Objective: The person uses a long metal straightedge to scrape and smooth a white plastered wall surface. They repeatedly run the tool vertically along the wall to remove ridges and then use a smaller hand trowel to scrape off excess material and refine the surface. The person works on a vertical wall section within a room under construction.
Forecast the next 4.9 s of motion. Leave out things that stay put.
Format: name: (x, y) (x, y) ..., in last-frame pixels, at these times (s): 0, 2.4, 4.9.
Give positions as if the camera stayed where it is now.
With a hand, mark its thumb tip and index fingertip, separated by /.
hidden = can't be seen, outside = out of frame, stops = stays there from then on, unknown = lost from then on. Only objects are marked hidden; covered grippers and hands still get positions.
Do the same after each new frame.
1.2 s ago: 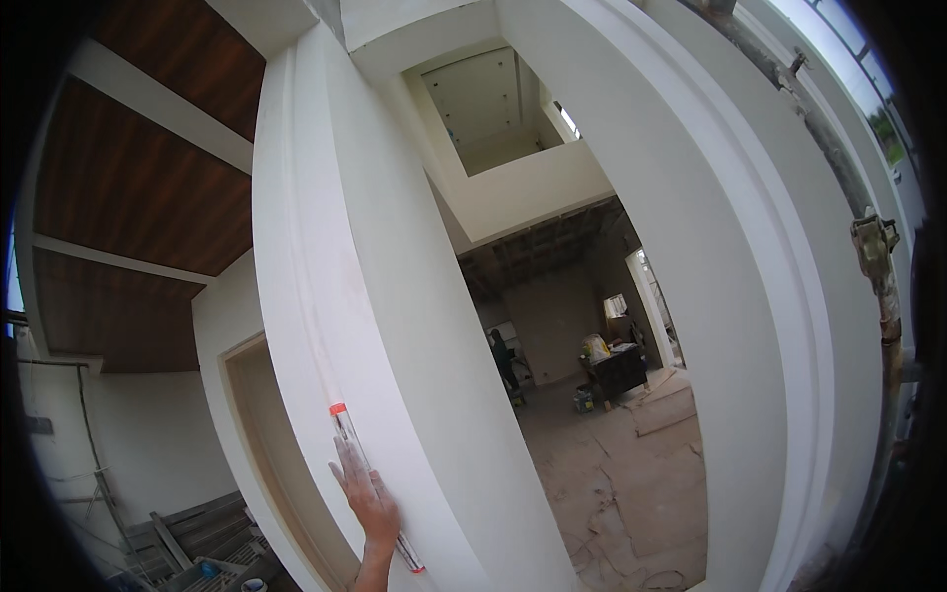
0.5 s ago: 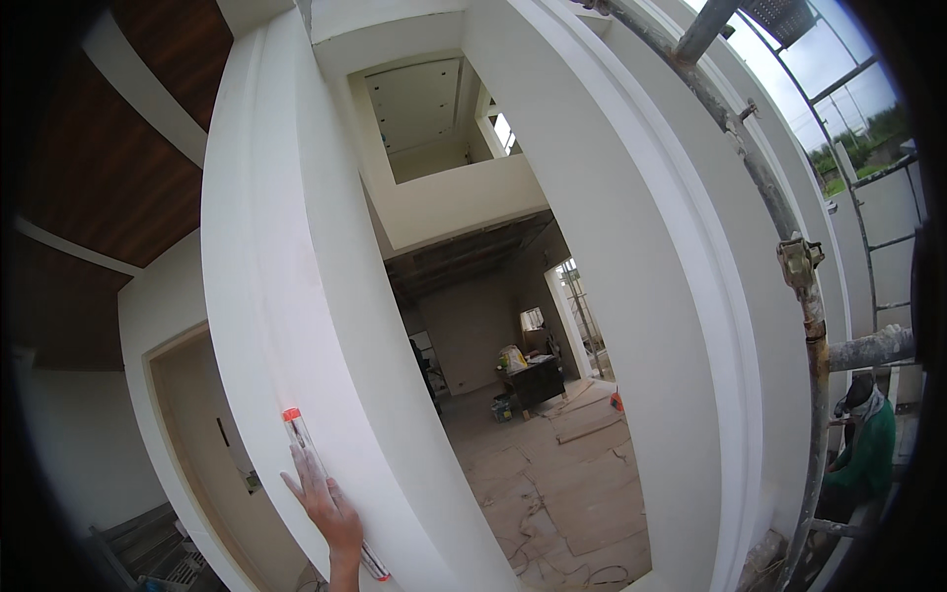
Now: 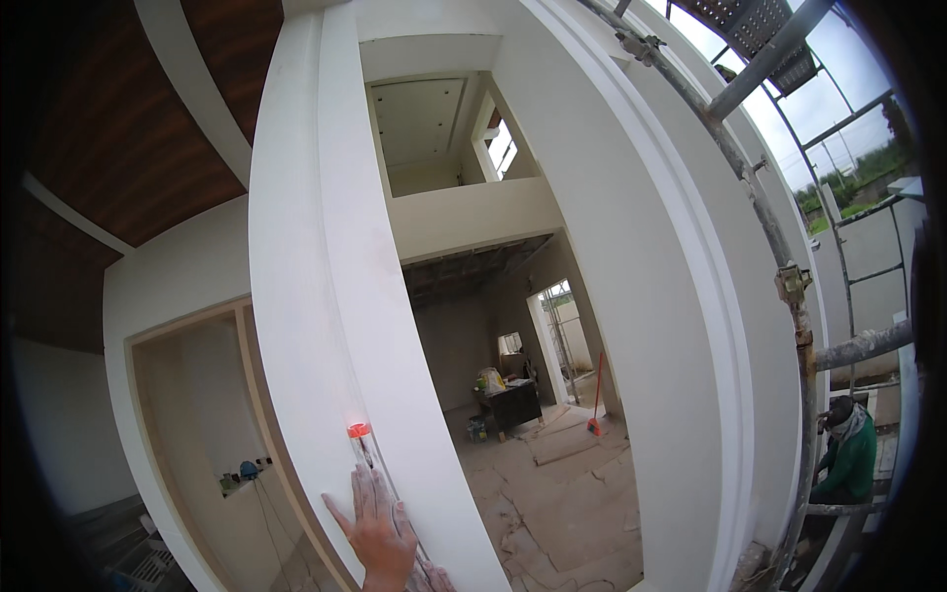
left hand: (392, 510)/(370, 475) (353, 567)/(329, 548) (355, 570)/(334, 552)
right hand: outside/(416, 584) (335, 474)/(351, 419) (316, 443)/(336, 392)

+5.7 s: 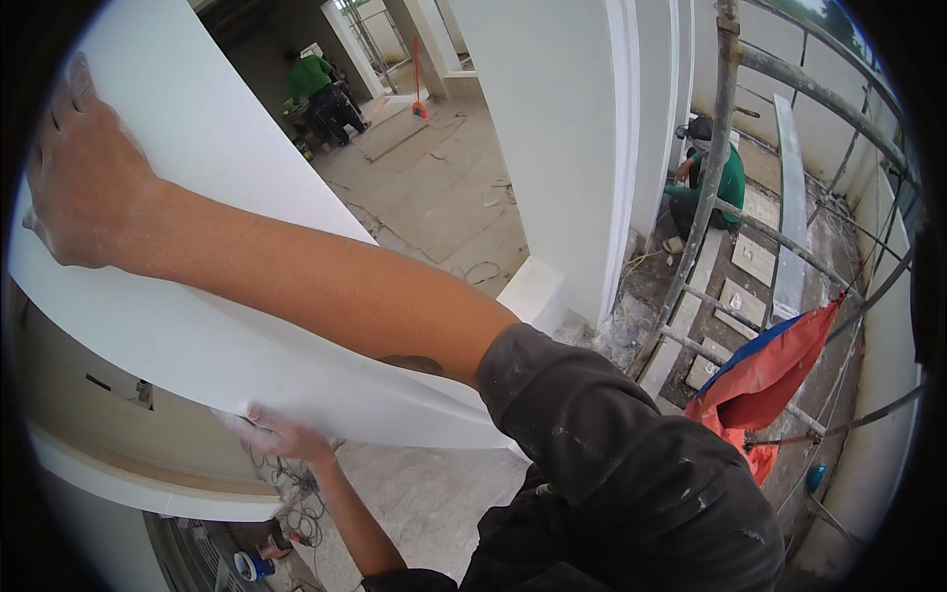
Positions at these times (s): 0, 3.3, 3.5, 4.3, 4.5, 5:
long sandpaper-wrapped tube with orange ends: hidden hidden hidden hidden (279, 297) (200, 266)
left hand: (244, 409)/(211, 403) (283, 416)/(261, 393) (298, 444)/(287, 415) (310, 439)/(324, 417) (317, 438)/(329, 421) (334, 412)/(327, 408)

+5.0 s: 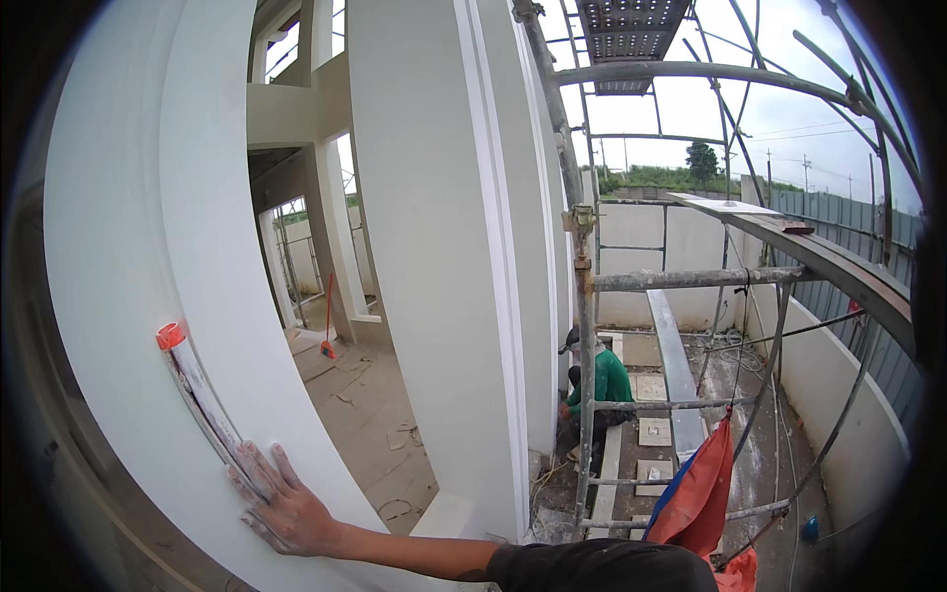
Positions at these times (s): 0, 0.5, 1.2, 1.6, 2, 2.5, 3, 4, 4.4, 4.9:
long sandpaper-wrapped tube with orange ends: (222, 434) (252, 415) (253, 420) (256, 423) (202, 342) (177, 232) (177, 123) (162, 183) (190, 330) (162, 269)
left hand: outside outside/(272, 577) outside/(282, 588) outside outside/(282, 591) outside outside outside outside outside
right hand: (246, 515)/(230, 469) (257, 493)/(246, 445) (257, 490)/(245, 443) (258, 492)/(245, 445) (191, 419)/(186, 345) unknown

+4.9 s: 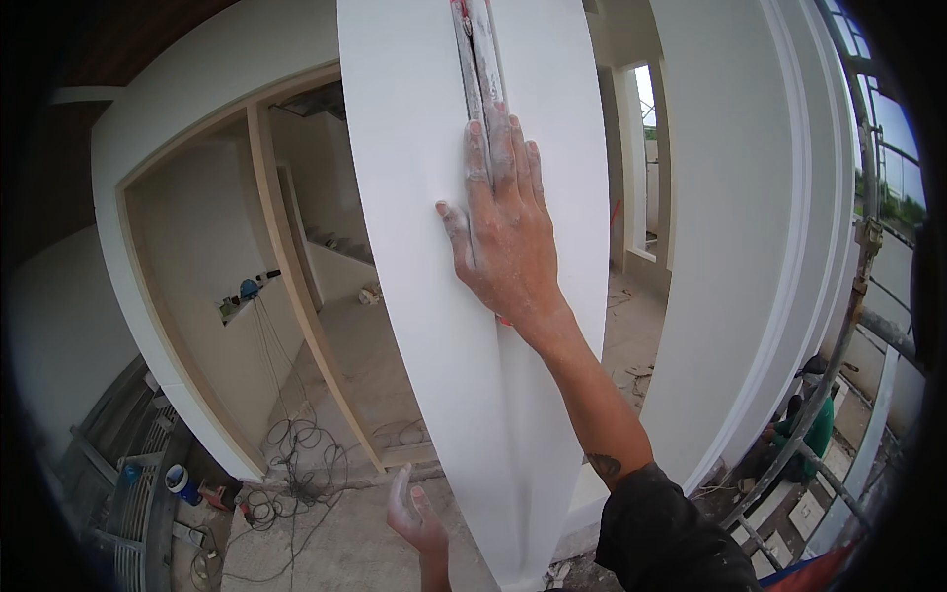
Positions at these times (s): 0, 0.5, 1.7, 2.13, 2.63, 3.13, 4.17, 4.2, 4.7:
long sandpaper-wrapped tube with orange ends: (487, 126) (503, 191) (533, 409) (532, 386) (527, 406) (526, 433) (552, 420) (552, 423) (542, 472)
left hand: (414, 488)/(400, 473) (435, 483)/(421, 464) (461, 453)/(442, 425) (462, 454)/(447, 428) (468, 453)/(452, 424) (545, 496)/(546, 493) (536, 488)/(544, 482) (537, 488)/(544, 483) (533, 516)/(540, 512)
right hand: (444, 204)/(476, 129) (454, 292)/(485, 221) (521, 429)/(516, 404) (528, 379)/(527, 352) (529, 398)/(539, 365) (533, 388)/(526, 358) (552, 376)/(564, 349) (552, 381)/(565, 358) (533, 448)/(536, 442)

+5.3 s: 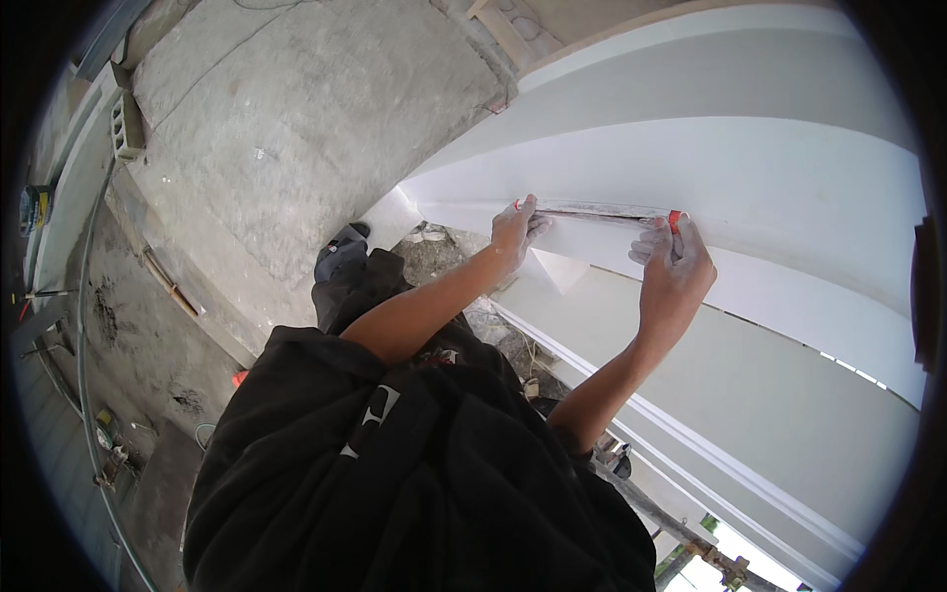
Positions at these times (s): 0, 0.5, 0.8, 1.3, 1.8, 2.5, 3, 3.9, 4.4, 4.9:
long sandpaper-wrapped tube with orange ends: (598, 212) (599, 211) (574, 209) (582, 206) (553, 206) (524, 211) (655, 225) (616, 215) (557, 206) (607, 211)
left hand: (528, 194)/(536, 206) (516, 203)/(531, 209) (498, 188)/(518, 206) (491, 170)/(524, 201) (470, 174)/(503, 197) (460, 180)/(486, 198) (530, 183)/(567, 214) (503, 169)/(541, 207) (491, 171)/(517, 203) (523, 195)/(533, 209)
right hand: (669, 227)/(665, 222) (676, 222)/(666, 225) (641, 220)/(639, 219) (653, 220)/(646, 225) (614, 216)/(610, 219) (569, 213)/(567, 216) (737, 243)/(733, 249) (689, 225)/(682, 231) (618, 221)/(616, 228) (676, 230)/(676, 230)

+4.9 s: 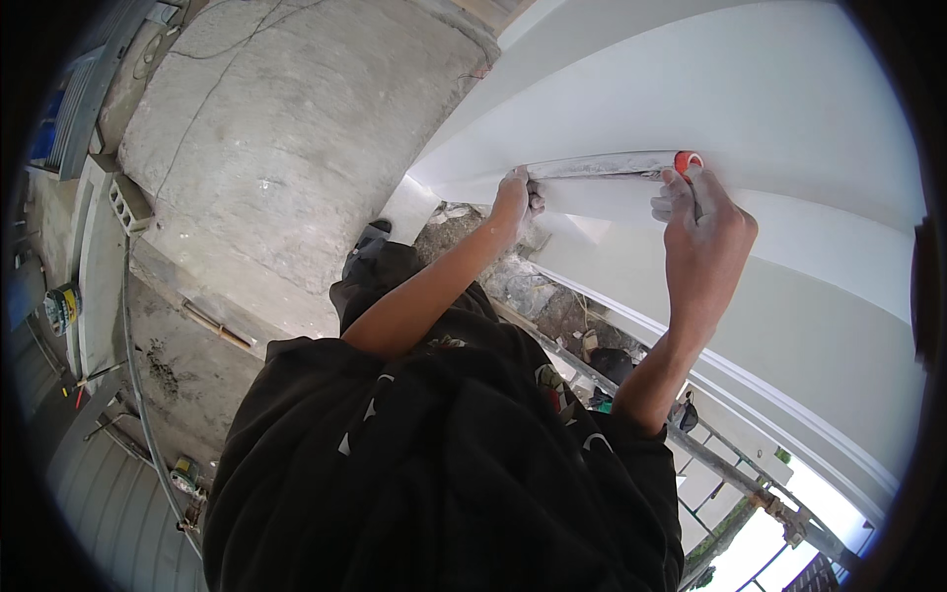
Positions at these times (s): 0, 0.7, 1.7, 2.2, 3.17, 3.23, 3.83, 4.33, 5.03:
long sandpaper-wrapped tube with orange ends: (605, 164) (646, 155) (700, 162) (716, 155) (816, 183) (837, 188) (883, 209) (887, 190) (638, 164)
left hand: (520, 163)/(534, 175) (551, 160)/(562, 180) (593, 162)/(579, 182) (596, 160)/(581, 180) (651, 163)/(638, 174) (686, 167)/(666, 175) (732, 177)/(701, 184) (722, 163)/(698, 177) (556, 174)/(555, 184)
right hand: (679, 176)/(680, 176) (745, 194)/(738, 169) (817, 205)/(814, 177) (828, 202)/(835, 175) unknown

